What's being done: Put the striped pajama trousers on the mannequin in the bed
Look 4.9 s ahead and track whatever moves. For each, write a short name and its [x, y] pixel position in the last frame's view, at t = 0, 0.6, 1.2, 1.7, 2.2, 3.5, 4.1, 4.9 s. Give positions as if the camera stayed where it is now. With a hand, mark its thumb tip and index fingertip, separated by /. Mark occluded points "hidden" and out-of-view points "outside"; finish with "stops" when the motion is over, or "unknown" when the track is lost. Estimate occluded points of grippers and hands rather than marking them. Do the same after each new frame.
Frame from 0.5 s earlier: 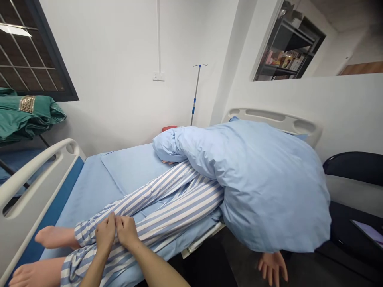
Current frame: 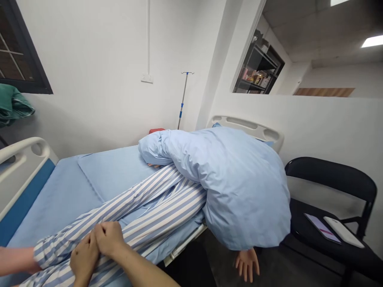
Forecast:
blue and white striped pajama trousers: [147, 223] [149, 221] [152, 220] [156, 218] [158, 218] [152, 217] [148, 225] [147, 221]
left hand: [94, 231]/[97, 237] [109, 218]/[111, 227] [118, 223]/[119, 231] [122, 211]/[124, 220] [131, 214]/[132, 223] [146, 207]/[146, 209] [155, 198]/[160, 205] [157, 204]/[162, 208]
right hand: [100, 225]/[97, 235] [118, 220]/[111, 232] [125, 211]/[122, 222] [132, 208]/[127, 221] [135, 205]/[133, 217] [155, 200]/[155, 209] [161, 198]/[159, 207] [165, 197]/[165, 202]

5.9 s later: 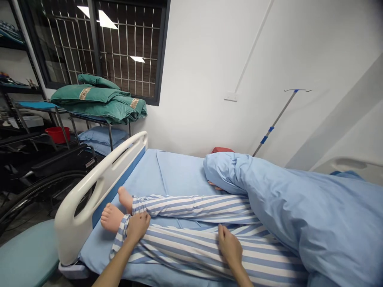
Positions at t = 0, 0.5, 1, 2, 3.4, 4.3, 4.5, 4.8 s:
right hand: [217, 226]/[215, 234] [138, 206]/[134, 219] [151, 207]/[144, 216] [155, 211]/[149, 220] [170, 209]/[163, 217] [177, 214]/[171, 223] [182, 212]/[175, 221] [181, 212]/[178, 222]

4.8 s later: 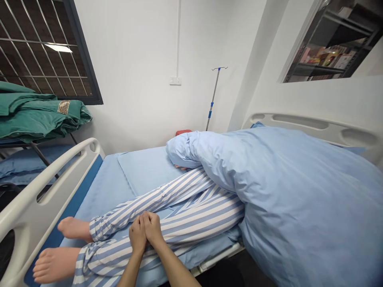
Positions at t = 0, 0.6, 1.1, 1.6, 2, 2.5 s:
blue and white striped pajama trousers: [169, 223] [175, 222] [176, 220] [180, 220] [184, 216] [180, 222]
left hand: [143, 216]/[145, 223] [150, 213]/[151, 222] [157, 212]/[159, 220] [159, 212]/[161, 218] [166, 204]/[168, 213] [171, 210]/[173, 217]
right hand: [145, 212]/[144, 224] [157, 211]/[157, 223] [160, 208]/[159, 219] [164, 210]/[161, 219] [172, 202]/[171, 214] [180, 199]/[181, 211]

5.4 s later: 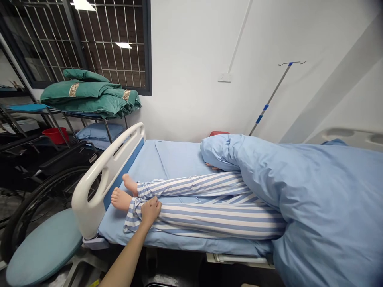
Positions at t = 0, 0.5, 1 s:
blue and white striped pajama trousers: [206, 211] [212, 209] [196, 206]

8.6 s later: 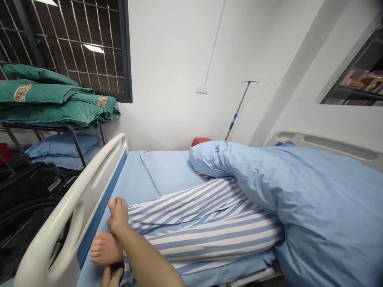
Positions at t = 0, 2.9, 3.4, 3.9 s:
blue and white striped pajama trousers: [200, 235] [233, 239] [296, 211] [280, 213]
mannequin leg: [186, 247] [206, 254] [256, 186] [250, 195]
right hand: [113, 219]/[115, 201] outside/[181, 269] unknown

